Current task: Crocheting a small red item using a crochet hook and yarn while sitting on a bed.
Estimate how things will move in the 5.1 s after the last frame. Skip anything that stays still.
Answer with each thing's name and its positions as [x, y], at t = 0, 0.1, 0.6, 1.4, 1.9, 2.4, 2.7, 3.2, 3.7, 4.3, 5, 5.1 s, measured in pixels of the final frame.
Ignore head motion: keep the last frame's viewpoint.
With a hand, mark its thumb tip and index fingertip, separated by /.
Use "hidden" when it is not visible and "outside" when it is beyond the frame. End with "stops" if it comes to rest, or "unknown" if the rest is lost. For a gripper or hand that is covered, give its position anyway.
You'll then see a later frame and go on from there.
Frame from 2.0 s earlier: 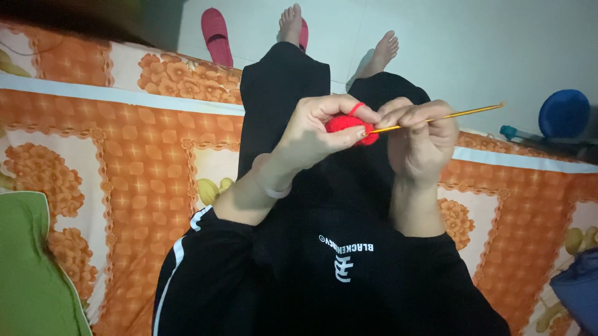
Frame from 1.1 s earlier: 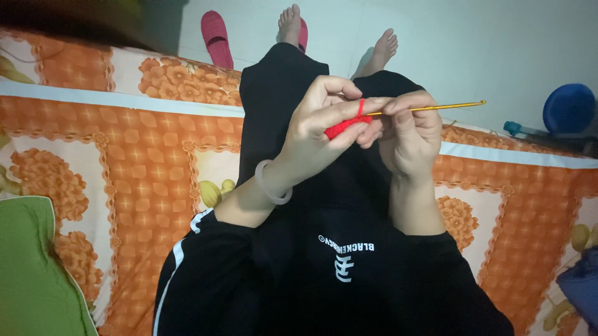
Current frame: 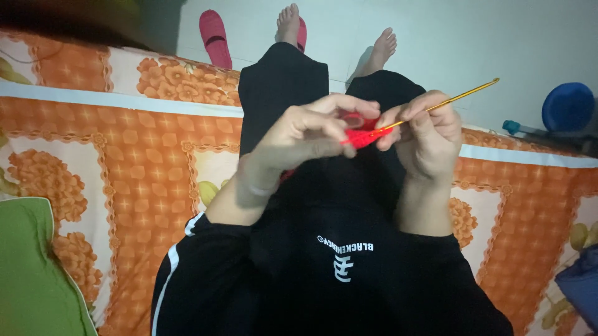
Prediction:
red crochet piece with yarn: [364, 134] [362, 130] [353, 119] [347, 126] [350, 114] [353, 121] [354, 118] [371, 94] [351, 76] [341, 70] [345, 64] [345, 65]
gold crochet hook: [435, 106] [434, 106] [433, 115] [437, 112] [423, 147] [401, 157] [396, 157] [398, 136] [414, 113] [449, 77] [441, 110] [440, 103]
left hand: [347, 155]/[352, 157] [350, 133]/[369, 116] [365, 126]/[361, 79] [357, 117]/[356, 79] [365, 115]/[359, 80] [354, 120]/[348, 70] [355, 121]/[343, 71] [366, 106]/[343, 57] [353, 81]/[337, 22] [352, 63]/[347, 2] [363, 67]/[355, 2] [362, 66]/[355, 3]
right hand: [422, 111]/[409, 117] [424, 108]/[409, 109] [423, 112]/[406, 113] [420, 112]/[404, 113] [392, 129]/[383, 122] [381, 140]/[376, 139] [380, 143]/[371, 140] [382, 125]/[381, 114] [382, 98]/[379, 97] [412, 66]/[401, 73] [411, 85]/[395, 92] [406, 73]/[400, 66]

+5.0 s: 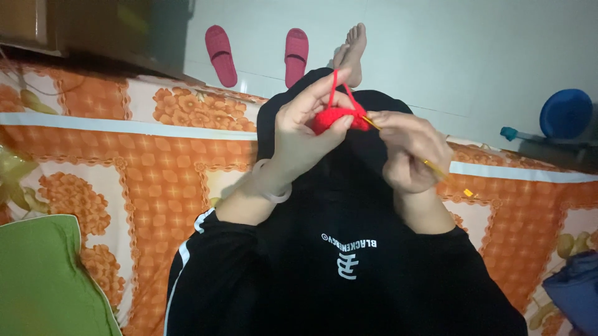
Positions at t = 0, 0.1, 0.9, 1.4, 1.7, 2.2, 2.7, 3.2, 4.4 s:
red crochet piece with yarn: [339, 119] [339, 118] [353, 124] [359, 134] [357, 135] [352, 125] [361, 133] [357, 132] [374, 128]
gold crochet hook: [420, 157] [414, 160] [429, 166] [443, 126] [442, 125] [410, 167] [422, 157] [438, 145] [431, 142]
left hand: [354, 120]/[346, 72] [354, 118]/[346, 71] [362, 126]/[358, 75] [362, 122]/[359, 77] [360, 122]/[359, 80] [363, 124]/[350, 84] [365, 123]/[348, 76] [361, 121]/[346, 78] [369, 127]/[363, 101]
right hand: [395, 134]/[382, 140] [389, 130]/[382, 132] [405, 134]/[395, 134] [421, 119]/[411, 115] [423, 121]/[412, 117] [382, 138]/[377, 137] [403, 136]/[393, 134] [417, 136]/[404, 128] [396, 125]/[399, 116]

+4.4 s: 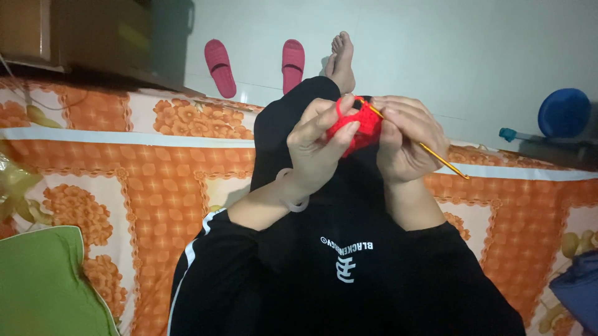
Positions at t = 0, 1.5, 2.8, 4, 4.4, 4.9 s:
red crochet piece with yarn: [359, 127] [359, 115] [343, 122] [335, 144] [332, 133] [329, 139]
gold crochet hook: [413, 138] [391, 100] [397, 116] [433, 134] [423, 153] [430, 115]
left hand: [355, 127]/[346, 101] [354, 120]/[347, 100] [352, 123]/[338, 88] [343, 138]/[357, 106] [346, 133]/[358, 100] [341, 137]/[364, 109]
right hand: [379, 123]/[383, 115] [388, 97]/[376, 96] [382, 115]/[374, 112] [409, 134]/[389, 131] [390, 134]/[375, 143] [399, 120]/[383, 126]

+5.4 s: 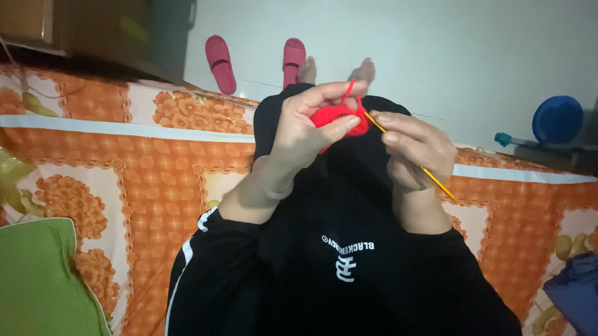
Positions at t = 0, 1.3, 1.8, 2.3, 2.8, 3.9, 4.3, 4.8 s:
red crochet piece with yarn: [338, 121] [338, 116] [336, 118] [336, 117] [339, 122] [344, 119] [341, 119] [372, 147]
gold crochet hook: [410, 157] [412, 147] [401, 150] [396, 155] [406, 153] [421, 149] [403, 139] [424, 101]
left hand: [363, 122]/[359, 82] [361, 120]/[358, 84] [363, 119]/[360, 82] [363, 119]/[360, 81] [356, 120]/[352, 90] [362, 117]/[370, 90] [363, 119]/[356, 76] [349, 132]/[337, 139]
right hand: [383, 140]/[380, 138] [383, 131]/[380, 134] [377, 138]/[369, 135] [366, 128]/[362, 134] [378, 130]/[372, 136] [387, 127]/[383, 132] [376, 123]/[373, 123] [412, 104]/[410, 106]

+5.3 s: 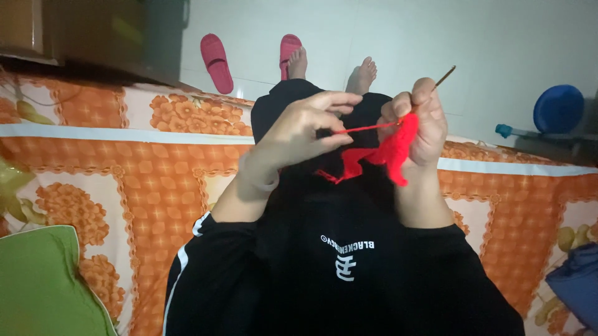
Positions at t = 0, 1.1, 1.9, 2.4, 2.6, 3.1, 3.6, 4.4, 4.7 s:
red crochet piece with yarn: [388, 152] [368, 127] [363, 130] [365, 120] [361, 124] [346, 121] [341, 127] [339, 145] [342, 143]
gold crochet hook: [426, 94] [427, 127] [425, 134] [408, 114] [402, 107] [404, 136] [413, 149] [434, 136] [433, 111]
left hand: [350, 140]/[344, 140] [371, 120]/[365, 82] [370, 124]/[364, 94] [365, 117]/[358, 93] [366, 116]/[355, 85] [365, 118]/[351, 84] [355, 121]/[349, 89] [351, 130]/[374, 101] [351, 131]/[377, 107]
right hand: [425, 101]/[420, 105] [410, 119]/[403, 121] [410, 127]/[402, 122] [399, 113]/[395, 100] [397, 109]/[390, 96] [375, 128]/[375, 122] [394, 134]/[383, 137] [413, 130]/[397, 134] [419, 114]/[407, 118]

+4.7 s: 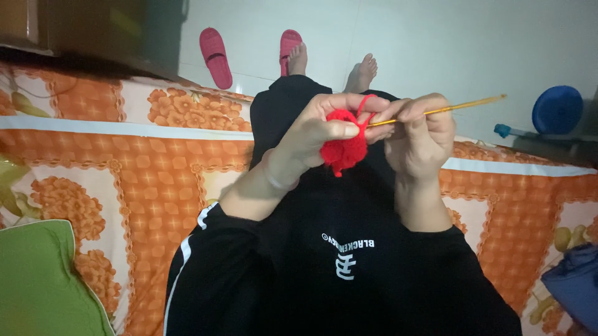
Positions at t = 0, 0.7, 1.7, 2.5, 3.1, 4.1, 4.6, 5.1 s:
red crochet piece with yarn: [344, 142] [352, 120] [359, 126] [355, 121] [357, 127] [349, 117] [362, 132] [364, 135]
gold crochet hook: [436, 110] [414, 117] [430, 100] [450, 118] [417, 156] [431, 138] [418, 121] [417, 103]
left hand: [354, 129]/[380, 106] [373, 122]/[372, 86] [358, 111]/[366, 91] [363, 117]/[366, 95] [359, 114]/[360, 85] [353, 105]/[360, 96] [365, 115]/[374, 98] [363, 131]/[374, 117]
right hand: [422, 113]/[410, 118] [390, 116]/[385, 110] [415, 100]/[405, 102] [412, 112]/[401, 116] [388, 149]/[380, 135] [402, 120]/[390, 124] [402, 120]/[395, 116] [407, 110]/[402, 109]

